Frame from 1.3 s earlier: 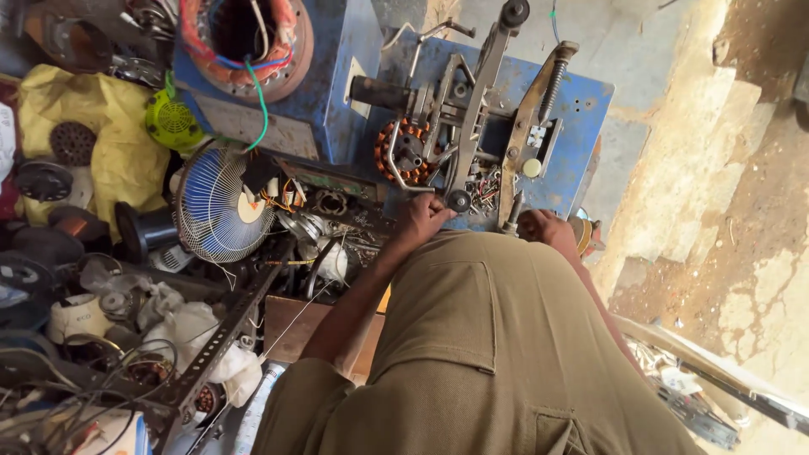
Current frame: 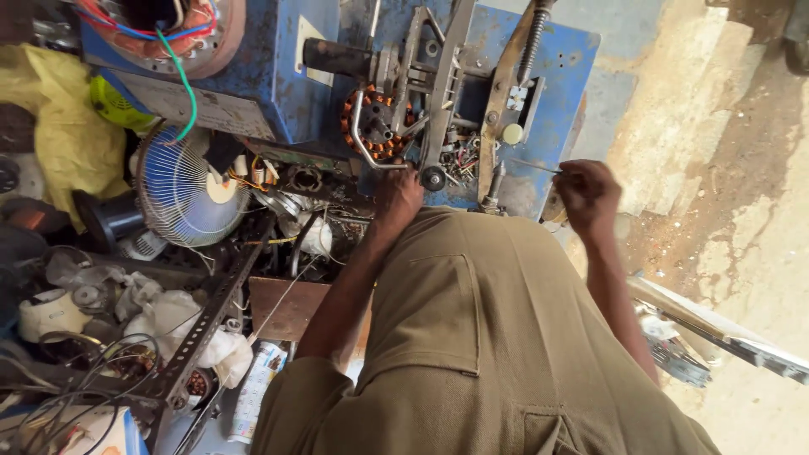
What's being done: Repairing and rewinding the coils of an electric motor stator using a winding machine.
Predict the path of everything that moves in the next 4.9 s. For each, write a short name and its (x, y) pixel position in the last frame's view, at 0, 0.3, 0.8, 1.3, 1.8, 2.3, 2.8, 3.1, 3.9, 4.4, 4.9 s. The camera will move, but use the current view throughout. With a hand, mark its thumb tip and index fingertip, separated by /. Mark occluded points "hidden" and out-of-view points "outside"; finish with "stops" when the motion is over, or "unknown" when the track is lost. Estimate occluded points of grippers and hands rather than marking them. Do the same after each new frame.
thin metal rod: (541, 167) (565, 161) (579, 164) (573, 171) (503, 191) (491, 186) (500, 195) (583, 168) hidden hidden hidden
small metal wire-guide piece: hidden hidden hidden hidden (441, 192) (482, 160) (495, 191) (455, 174) (447, 165) (494, 168) (480, 168)
left hand: (418, 178)/(413, 174) (419, 181)/(414, 174) (422, 183)/(416, 174) (406, 188)/(401, 185) (433, 206)/(437, 206) (477, 167)/(482, 163) (484, 195)/(488, 184) (442, 180)/(441, 170) (437, 178)/(435, 168) (482, 185)/(482, 175) (466, 181)/(467, 156)
right hand: (559, 180)/(563, 168) (578, 172)/(586, 159) (582, 175)/(586, 161) (588, 181)/(591, 164) (526, 193)/(523, 174) (510, 197)/(506, 172) (514, 199)/(513, 192) (628, 181)/(630, 189) (498, 174)/(513, 155) (499, 195)/(499, 155) (503, 195)/(497, 170)

